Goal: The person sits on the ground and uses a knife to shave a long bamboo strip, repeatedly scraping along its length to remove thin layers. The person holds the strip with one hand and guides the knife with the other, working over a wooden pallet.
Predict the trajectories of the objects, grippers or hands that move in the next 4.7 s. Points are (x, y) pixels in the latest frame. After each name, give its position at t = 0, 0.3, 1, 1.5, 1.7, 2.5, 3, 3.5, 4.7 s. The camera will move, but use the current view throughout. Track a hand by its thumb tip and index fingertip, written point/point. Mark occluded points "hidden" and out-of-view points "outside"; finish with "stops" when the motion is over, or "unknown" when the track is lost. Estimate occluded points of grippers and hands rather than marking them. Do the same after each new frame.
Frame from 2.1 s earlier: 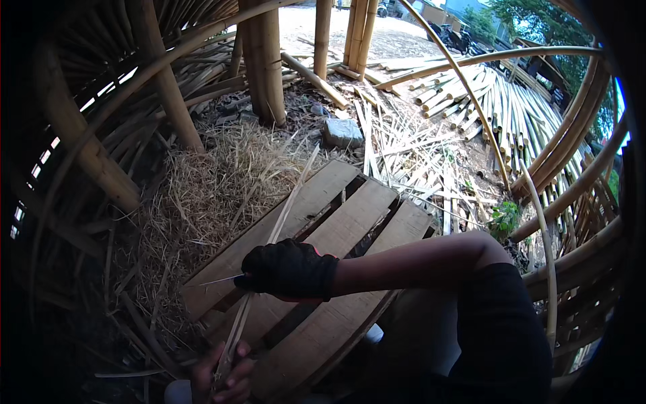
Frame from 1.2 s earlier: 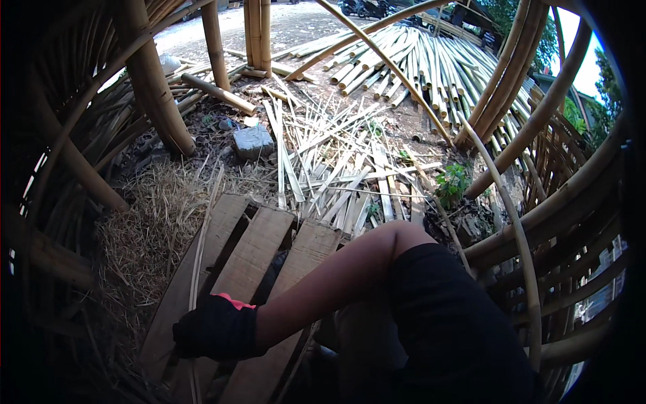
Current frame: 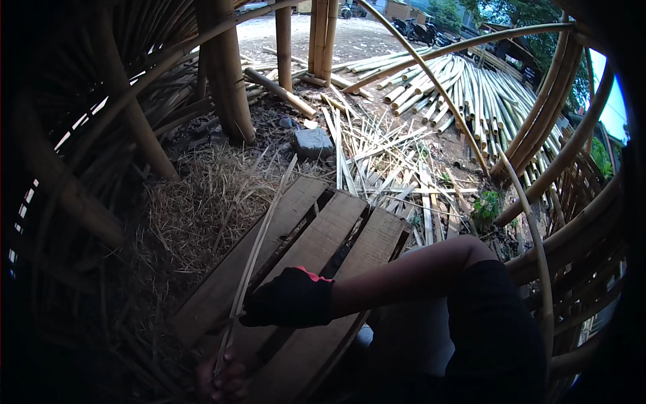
long bamboo strip: (250, 265) (226, 304) (231, 317) (230, 319) (229, 321) (233, 322) (234, 316) (238, 278) (239, 290)
knife with pink handle: (240, 315) (234, 329) (236, 335) (240, 322) (240, 307) (246, 304) (254, 260) hidden hidden
left hand: (219, 353)/(229, 355) (214, 364)/(218, 364) (220, 367)/(226, 376) (220, 365)/(223, 376) (219, 363)/(223, 374) (223, 366)/(228, 381) (222, 365)/(226, 382) stops
right hand: (263, 315)/(257, 307) (265, 329)/(239, 332) (265, 331)/(242, 336) (258, 320)/(246, 319) (258, 307)/(250, 304) (257, 304)/(271, 294) (259, 263)/(256, 256) (248, 299)/(248, 295) (257, 273)/(255, 270)

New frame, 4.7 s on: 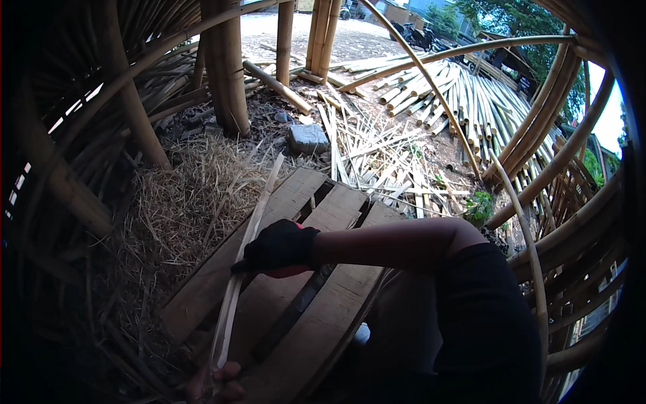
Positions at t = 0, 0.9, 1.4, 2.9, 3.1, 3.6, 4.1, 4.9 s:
long bamboo strip: (236, 281) (231, 306) (231, 305) (233, 314) (235, 336) (233, 317) (234, 323) (226, 323)
knife with pink handle: hidden (257, 227) (262, 215) (228, 251) (220, 308) (253, 264) (260, 243) (250, 244)
left hand: (214, 364)/(220, 376) (216, 366)/(222, 382) (217, 368)/(223, 386) (212, 355)/(239, 377) (213, 345)/(234, 359) (215, 352)/(230, 366) (219, 355)/(232, 371) (212, 355)/(224, 370)
right hand: (254, 264)/(252, 262) (268, 231)/(257, 227) (266, 224)/(279, 221) (233, 268)/(244, 252) (233, 318)/(239, 300) (248, 252)/(263, 253) (255, 225)/(287, 238) (247, 238)/(271, 245)

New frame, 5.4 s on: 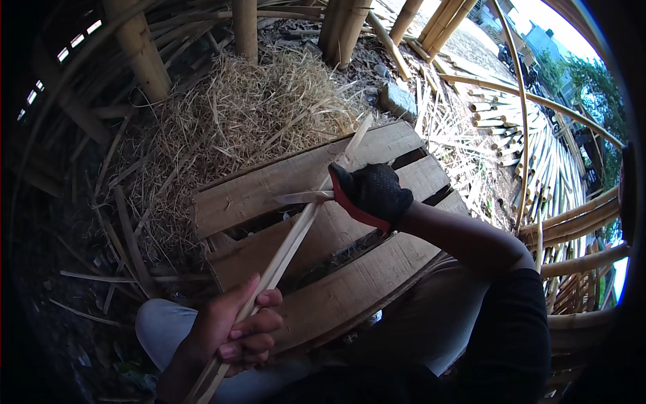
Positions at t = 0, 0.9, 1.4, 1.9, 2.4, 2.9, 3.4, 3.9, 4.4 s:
knife with pink handle: (325, 196) (332, 164) (336, 168) (333, 171) (343, 171) (334, 175) (339, 178) (360, 147) (341, 167)
left hand: (255, 275)/(263, 303) (256, 267)/(266, 291) (258, 268)/(267, 292) (256, 266)/(265, 289) (247, 277)/(258, 302) (254, 264)/(265, 289) (253, 273)/(262, 298) (257, 269)/(264, 294) (249, 274)/(261, 298)
right hand: (346, 159)/(350, 159) (344, 157)/(356, 169) (345, 162)/(357, 178) (346, 157)/(356, 165) (358, 151)/(375, 182) (344, 188)/(359, 184) (352, 166)/(354, 161) (370, 135)/(384, 165) (349, 154)/(372, 178)

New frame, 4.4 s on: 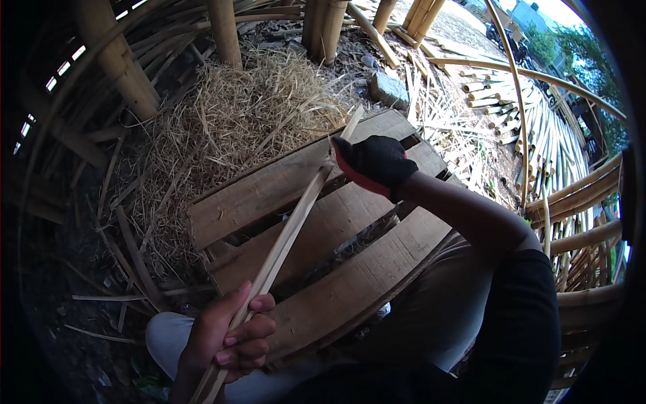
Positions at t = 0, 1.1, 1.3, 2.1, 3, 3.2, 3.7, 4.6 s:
long bamboo strip: (284, 240) (283, 251) (280, 252) (278, 252) (274, 248) (275, 247) (277, 250) (285, 265)
knife with pink handle: (329, 165) (347, 140) (331, 159) (324, 160) (313, 177) (316, 179) (287, 234) (374, 117)
left hand: (244, 281)/(257, 304) (249, 280)/(259, 310) (247, 285)/(259, 311) (240, 285)/(253, 309) (241, 277)/(252, 298) (243, 275)/(254, 296) (246, 279)/(258, 299) (254, 291)/(265, 316)
right hand: (335, 151)/(363, 172) (356, 130)/(375, 159) (337, 143)/(362, 171) (330, 149)/(357, 168) (310, 182)/(342, 191) (324, 191)/(337, 190) (303, 232)/(286, 205) (384, 106)/(397, 126)

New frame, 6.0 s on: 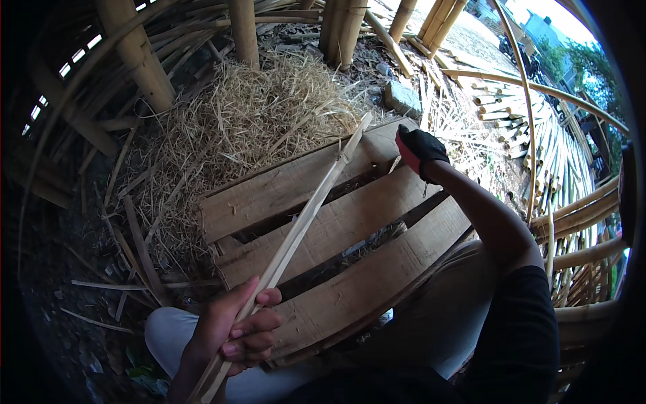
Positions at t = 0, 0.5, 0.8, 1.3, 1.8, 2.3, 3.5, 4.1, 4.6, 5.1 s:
long bamboo strip: (293, 240) (293, 238) (290, 240) (311, 251) (299, 250) (292, 248) (264, 242) (291, 245) (304, 244) (309, 251)
knife with pink handle: (398, 159) (338, 163) (336, 164) (391, 108) (339, 182) (343, 162) (378, 168) (377, 187) stops
left hand: (253, 279)/(263, 301) (257, 271)/(266, 291) (258, 267)/(268, 285) (271, 282)/(279, 307) (264, 278)/(274, 302) (264, 270)/(273, 294) (232, 266)/(241, 291) (254, 279)/(265, 308) (269, 290)/(273, 319) (272, 296)/(280, 321)
right hand: (401, 127)/(410, 144) (345, 145)/(364, 172) (341, 142)/(363, 163) (388, 98)/(403, 131) (357, 180)/(343, 179) (357, 162)/(362, 159) (373, 153)/(394, 155) (348, 164)/(341, 146) (358, 163)/(353, 159) (361, 166)/(360, 167)

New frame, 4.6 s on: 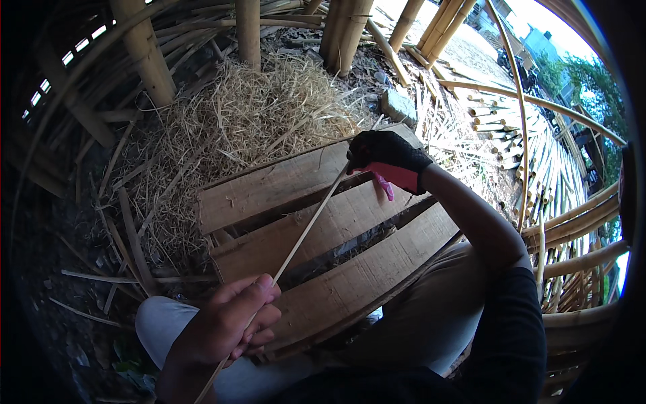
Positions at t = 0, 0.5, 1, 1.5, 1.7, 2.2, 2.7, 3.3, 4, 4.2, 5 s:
long bamboo strip: (303, 235) (307, 242) (312, 241) (304, 225) (298, 221) (326, 251) (321, 243) (287, 228) (275, 233) (274, 235) (283, 236)
knife with pink handle: (378, 180) (378, 180) (378, 180) (378, 180) (378, 180) (378, 180) (378, 180) (376, 173) (374, 164) (373, 166) (411, 94)
left hand: (268, 275)/(269, 306) (271, 282)/(277, 308) (267, 284)/(272, 318) (254, 260)/(262, 295) (242, 265)/(254, 302) (295, 323)/(283, 331) (286, 324)/(279, 319) (262, 281)/(262, 281) (249, 248)/(271, 253) (252, 243)/(270, 249) (261, 246)/(263, 272)
right hand: (357, 162)/(353, 158) (359, 165)/(358, 166) (363, 167)/(364, 160) (381, 135)/(373, 132) (372, 127)/(367, 117) (369, 118)/(385, 138) (404, 100)/(415, 107) (369, 166)/(386, 165) (369, 165)/(386, 169) (373, 171)/(394, 190) (396, 111)/(388, 95)

